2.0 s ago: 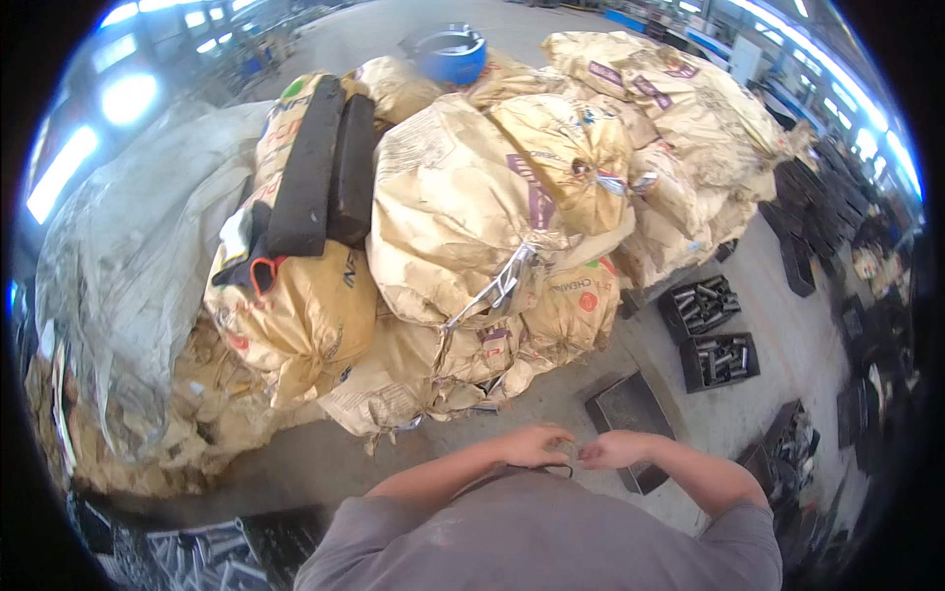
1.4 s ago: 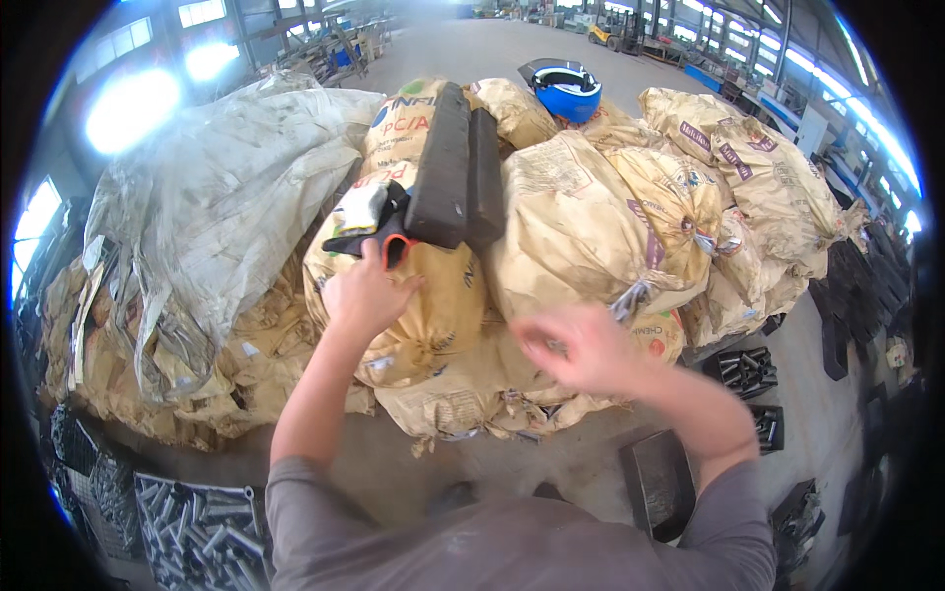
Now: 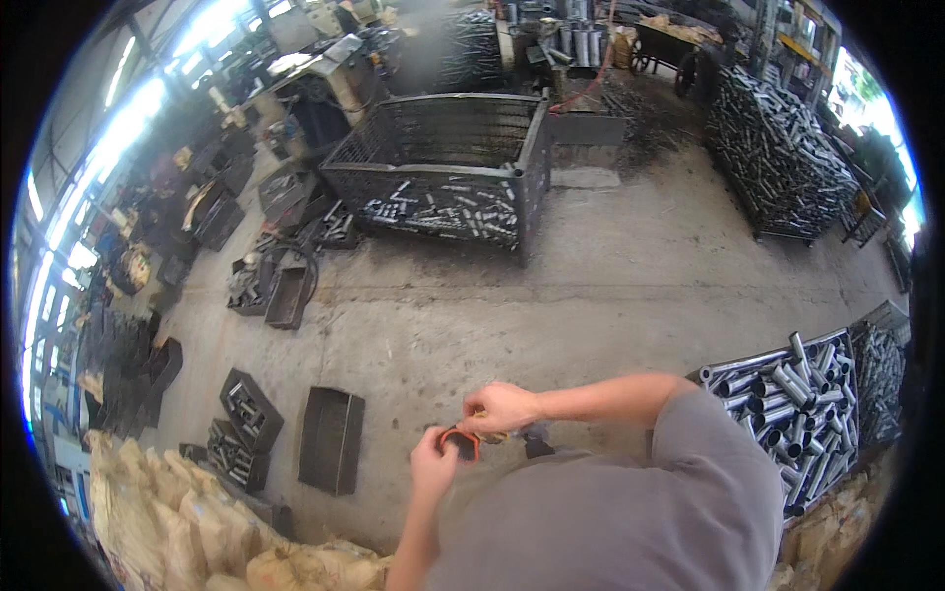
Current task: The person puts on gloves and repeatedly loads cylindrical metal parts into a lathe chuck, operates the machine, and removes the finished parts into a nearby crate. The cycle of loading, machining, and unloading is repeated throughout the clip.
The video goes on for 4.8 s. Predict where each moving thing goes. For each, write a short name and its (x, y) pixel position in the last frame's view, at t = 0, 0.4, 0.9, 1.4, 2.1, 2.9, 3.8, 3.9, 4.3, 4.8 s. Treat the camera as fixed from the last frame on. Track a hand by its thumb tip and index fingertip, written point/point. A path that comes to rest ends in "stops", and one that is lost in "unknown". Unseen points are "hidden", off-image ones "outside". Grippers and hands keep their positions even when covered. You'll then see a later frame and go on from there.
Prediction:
left hand: (449, 443)/(450, 435) (493, 315)/(494, 310) (468, 222)/(473, 228) (400, 169)/(416, 170) (338, 161)/(359, 153) (333, 141)/(347, 135) (433, 121)/(433, 111) (432, 123)/(432, 110) (428, 120)/(428, 112) (419, 44)/(416, 40)
right hand: (460, 430)/(475, 421) (506, 319)/(512, 324) (470, 218)/(480, 222) (410, 199)/(417, 197) (352, 203)/(358, 200) (350, 172)/(352, 173) (546, 134)/(543, 138) (545, 135)/(544, 139) (537, 129)/(536, 138) (530, 134)/(528, 148)

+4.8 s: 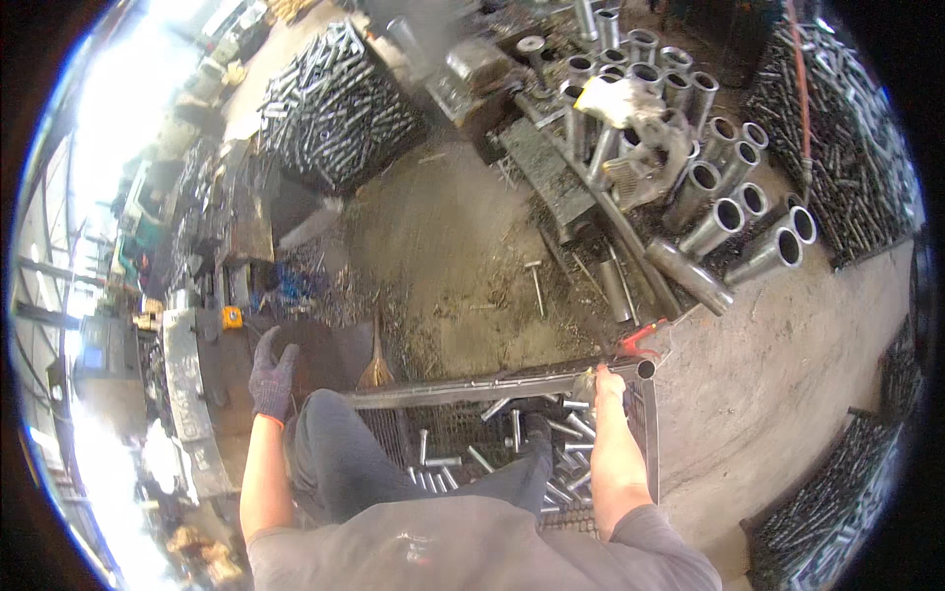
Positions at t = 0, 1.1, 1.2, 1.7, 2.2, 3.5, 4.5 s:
left hand: (293, 350)/(276, 330) (383, 238)/(382, 255) (379, 217)/(380, 238) (331, 102)/(337, 101) (321, 77)/(328, 83) (373, 97)/(371, 98) (362, 83)/(361, 82)
right hand: (600, 360)/(600, 379) (435, 211)/(457, 214) (408, 185)/(426, 188) (337, 73)/(335, 88) (326, 76)/(328, 71) (399, 104)/(410, 106) (376, 89)/(386, 96)

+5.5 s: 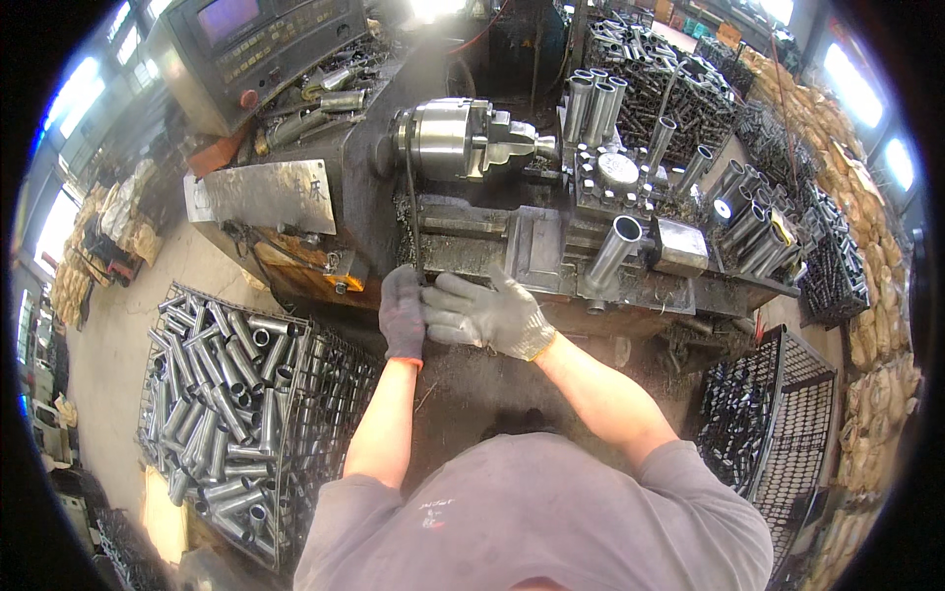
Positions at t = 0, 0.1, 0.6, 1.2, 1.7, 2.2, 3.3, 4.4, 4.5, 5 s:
flared steel tube: (543, 145) (543, 145) (543, 145) (543, 145) (539, 144) (536, 143) (489, 198) (634, 245) (623, 252) (619, 251)
flared steel tube: (611, 253) (611, 253) (611, 253) (611, 253) (611, 253) (611, 253) (611, 253) (568, 248) (519, 251) (480, 256)
left hand: (407, 279)/(410, 271) (412, 292)/(446, 284) (521, 331)/(516, 326) (475, 281)/(470, 276) (422, 287)/(421, 275) (423, 237)/(406, 231) (492, 206)/(501, 202) (566, 262)/(553, 230) (490, 228)/(492, 222) (435, 218)/(480, 227)
right hand: (501, 257)/(442, 279) (515, 243)/(454, 256) (488, 215)/(418, 256) (434, 202)/(445, 205) (432, 137)/(440, 131) (548, 163)/(539, 148) (524, 239)/(527, 200) (608, 267)/(613, 245) (602, 279)/(614, 256) (525, 270)/(534, 267)

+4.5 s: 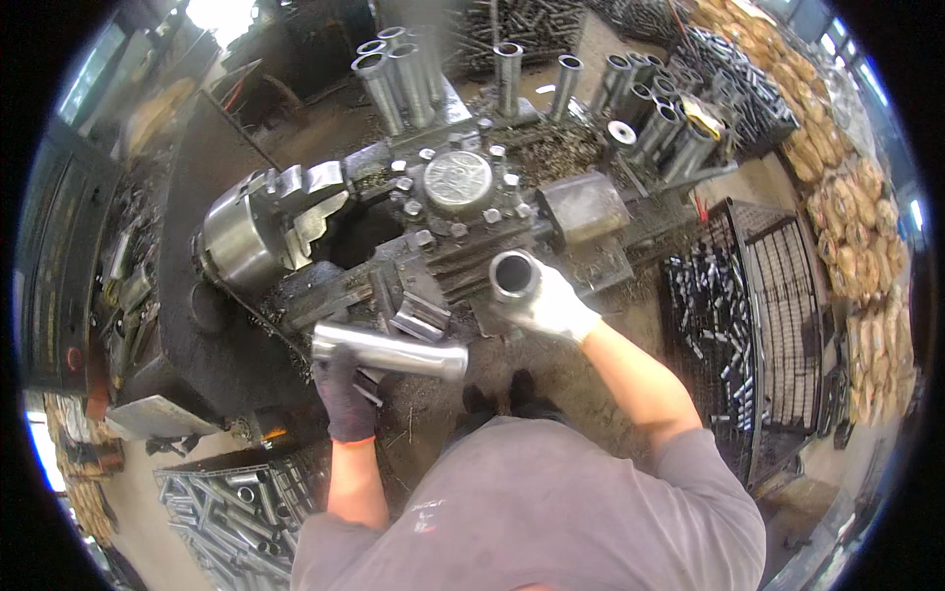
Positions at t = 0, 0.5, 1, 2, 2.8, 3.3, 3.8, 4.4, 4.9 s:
flared steel tube: (512, 285) (507, 292) (507, 292) (507, 292) (507, 292) (496, 321) outside outside outside
flared steel tube: (390, 352) (358, 359) (303, 214) (362, 177) (364, 177) (364, 177) hidden hidden hidden
left hand: (345, 345)/(347, 318) (293, 341)/(343, 315) (278, 324)/(277, 276) (272, 455)/(275, 439) (147, 339)/(115, 327) (462, 486)/(455, 480) (567, 584)/(569, 579) (704, 566)/(713, 554) outside
right hand: (503, 312)/(508, 269) (416, 330)/(424, 316) (360, 231)/(331, 170) (378, 188)/(371, 165) (616, 255)/(613, 227) (495, 331)/(493, 306) outside outside outside

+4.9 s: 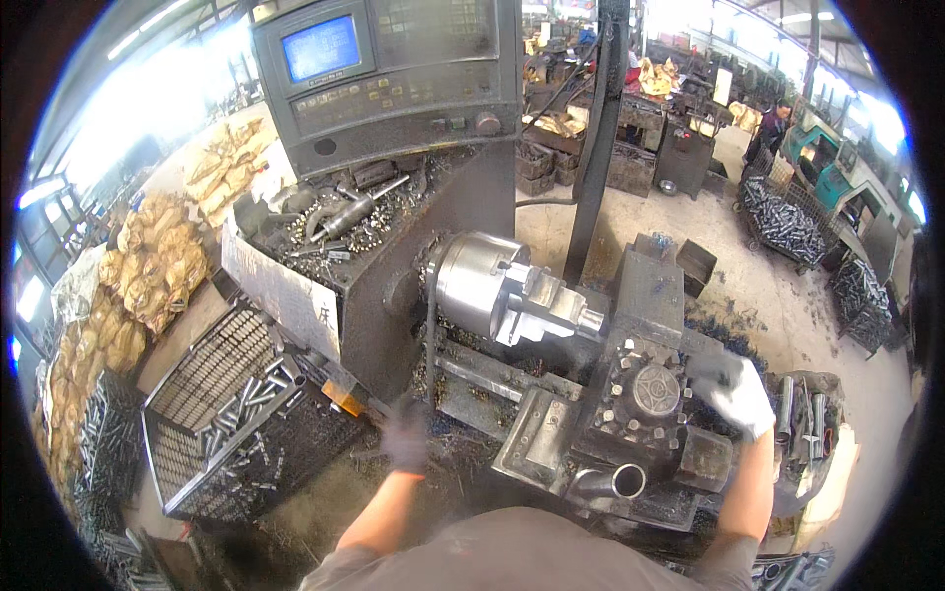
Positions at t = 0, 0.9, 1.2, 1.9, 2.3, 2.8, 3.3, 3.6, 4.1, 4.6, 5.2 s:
flared steel tube: (608, 482) (608, 482) (608, 482) (608, 482) (608, 482) (608, 482) (616, 477) (485, 459) (540, 373) (611, 319) (590, 310)
flared steel tube: (589, 321) (585, 318) (702, 288) (498, 426) (561, 530) (775, 580) hidden hidden hidden hidden hidden
left hand: (415, 396)/(410, 385) (512, 281)/(513, 239) (505, 281)/(508, 237) (503, 407)/(514, 408) (478, 392)/(497, 399) (471, 396)/(481, 398) (473, 421)/(491, 419) (487, 422)/(510, 441) (504, 363)/(542, 358) (526, 398)/(533, 380) (326, 412)/(344, 412)
right hand: (696, 386)/(694, 366) (589, 346)/(606, 337) (685, 325)/(705, 305) (485, 476)/(504, 478) (559, 574)/(574, 561) (757, 575)/(762, 584) (593, 481)/(633, 460) (520, 474)/(524, 445) (513, 411)/(538, 387) (625, 341)/(623, 312) (593, 335)/(586, 304)

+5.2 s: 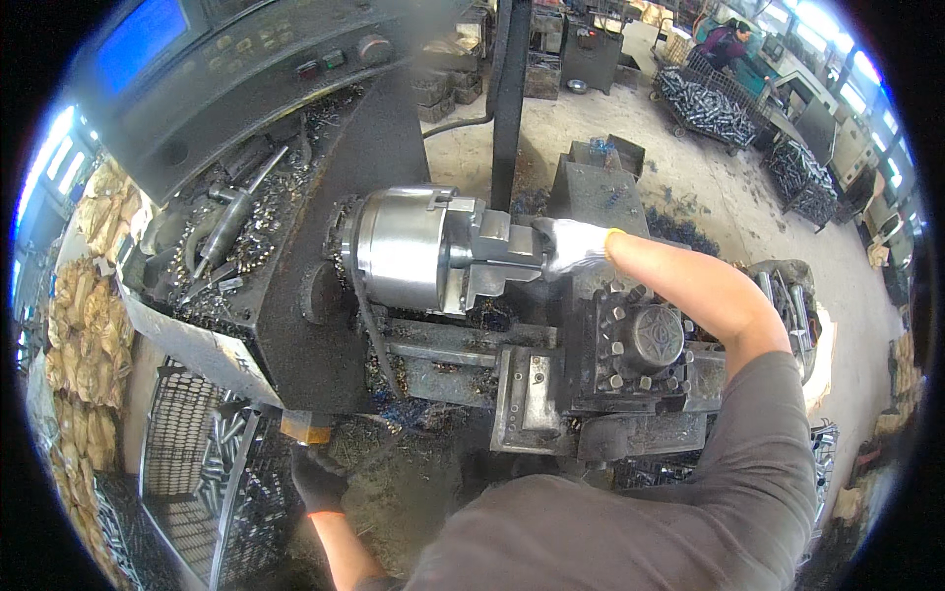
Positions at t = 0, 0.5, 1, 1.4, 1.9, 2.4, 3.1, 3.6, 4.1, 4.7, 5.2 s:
flared steel tube: (537, 247) (552, 262) (552, 262) hidden hidden hidden hidden hidden hidden hidden hidden
flared steel tube: hidden hidden hidden hidden hidden hidden hidden hidden (224, 404) outside hidden
left hand: (290, 448)/(308, 441) (308, 442)/(308, 439) (331, 117)/(296, 69) (397, 482)/(387, 476) outside outside (203, 512)/(200, 512) (202, 513)/(205, 516) (205, 513)/(205, 513) outside/(232, 585) unknown
right hand: (550, 276)/(531, 240) (632, 297)/(631, 249) (551, 478)/(539, 445) (465, 496)/(451, 481) (367, 566)/(364, 556) (331, 541)/(333, 530) (231, 422)/(233, 407) (237, 380)/(242, 376) (223, 401)/(227, 395) (192, 580)/(191, 581) unknown

